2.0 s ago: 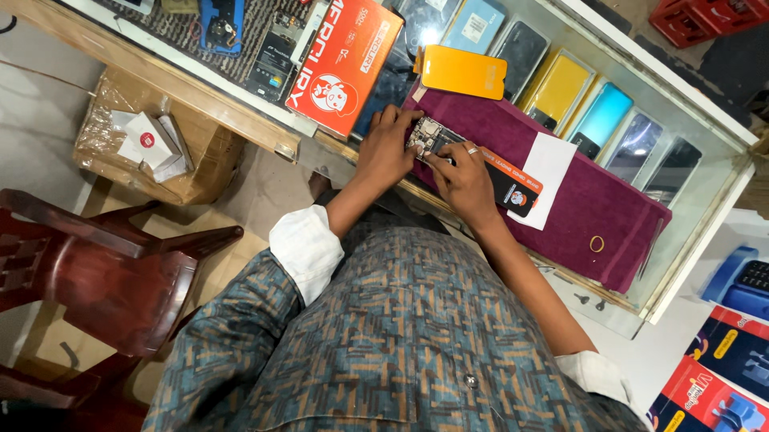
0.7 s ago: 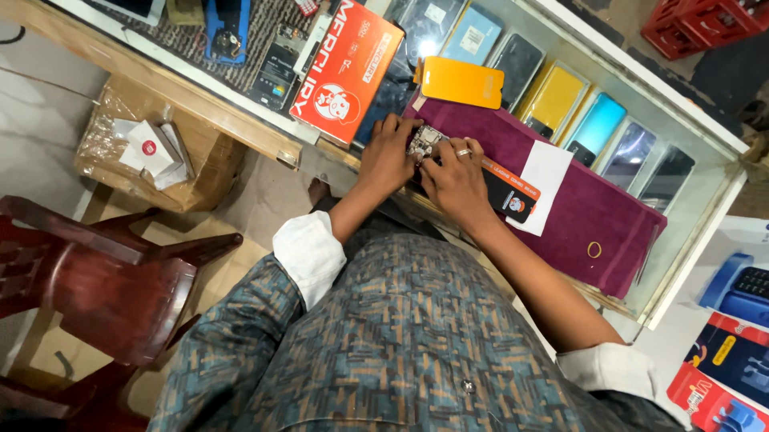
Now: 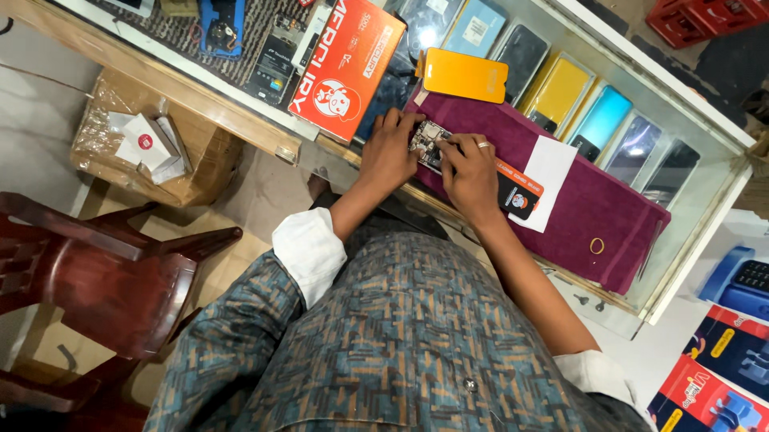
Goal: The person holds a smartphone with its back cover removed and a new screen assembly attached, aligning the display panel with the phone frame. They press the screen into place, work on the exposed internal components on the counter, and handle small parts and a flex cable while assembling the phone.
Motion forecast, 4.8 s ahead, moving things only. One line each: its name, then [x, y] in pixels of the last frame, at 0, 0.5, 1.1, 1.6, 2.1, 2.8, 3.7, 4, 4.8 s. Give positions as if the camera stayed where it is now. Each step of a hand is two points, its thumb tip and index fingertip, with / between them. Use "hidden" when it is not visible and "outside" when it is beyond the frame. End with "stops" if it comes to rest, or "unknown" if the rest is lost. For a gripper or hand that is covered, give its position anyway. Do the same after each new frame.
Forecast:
right hand: [443, 155]/[439, 142] [437, 157]/[436, 145] [445, 160]/[451, 141] [454, 198]/[471, 172] [436, 179]/[455, 138] [434, 174]/[458, 129] stops

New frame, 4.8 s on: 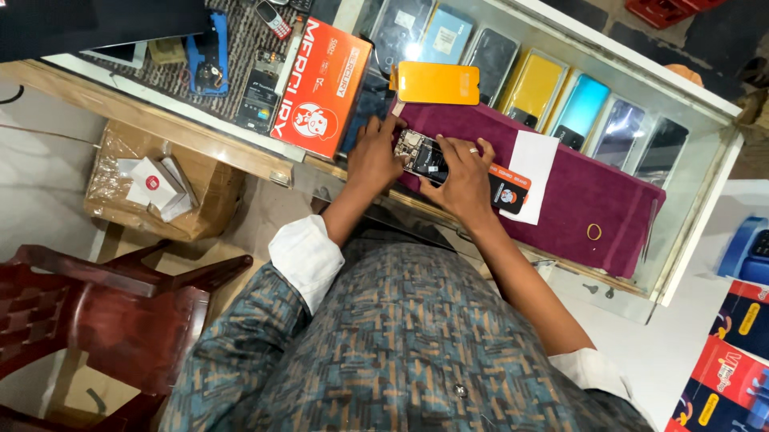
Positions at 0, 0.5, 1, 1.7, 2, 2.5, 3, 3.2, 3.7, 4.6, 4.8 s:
left hand: [406, 162]/[401, 125] [405, 161]/[401, 125] [403, 161]/[400, 125] [403, 161]/[400, 125] [401, 162]/[399, 127] [421, 160]/[421, 136] outside outside [469, 210]/[470, 199] [377, 135]/[360, 86] [358, 140]/[329, 55]
right hand: [422, 178]/[439, 137] [421, 177]/[437, 137] [421, 178]/[437, 138] [420, 177]/[436, 138] [419, 187]/[441, 143] [512, 214]/[519, 207] [551, 220]/[560, 213] [568, 223]/[579, 219] [565, 215]/[571, 214] [422, 171]/[425, 163] [373, 171]/[377, 157]

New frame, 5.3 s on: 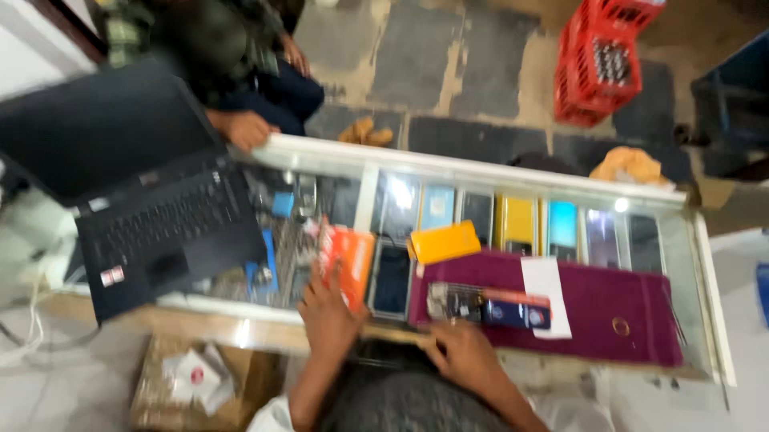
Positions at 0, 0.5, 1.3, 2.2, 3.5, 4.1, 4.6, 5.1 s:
yellow-backed display panel with flex cable: [446, 242] [448, 245] [352, 131] [279, 149] [292, 112] stops
left hand: [364, 309]/[334, 259] [424, 287]/[421, 257] [349, 130]/[345, 134] [303, 149]/[293, 157] [308, 153]/[306, 150] unknown
right hand: [424, 346]/[423, 329] [474, 369]/[475, 351] [525, 363]/[527, 344] [440, 336]/[437, 316] [392, 213]/[393, 205] [458, 274]/[462, 270] [447, 298]/[451, 290] [428, 309]/[431, 301]

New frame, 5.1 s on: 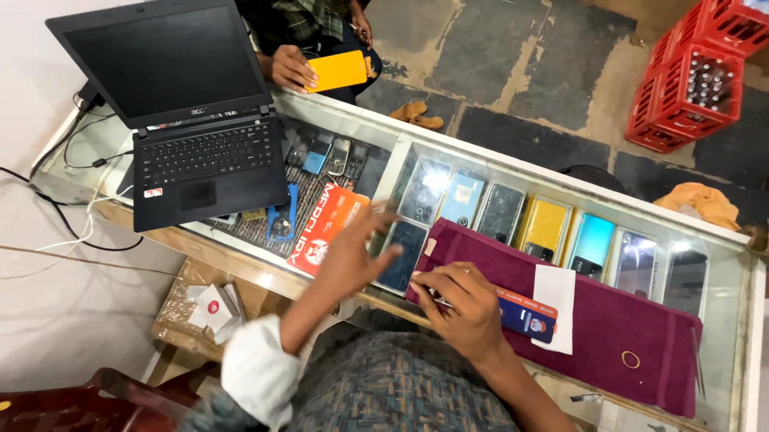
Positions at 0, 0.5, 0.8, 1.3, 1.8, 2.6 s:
left hand: [401, 251]/[399, 217] [443, 332]/[439, 317] [459, 345]/[460, 327] [473, 370]/[475, 349] [488, 416]/[500, 395] [541, 413]/[541, 387]
right hand: [418, 283]/[421, 276] [435, 298]/[440, 287] [472, 298]/[496, 261] [478, 328]/[533, 278] [533, 368]/[585, 346] [624, 362]/[632, 359]

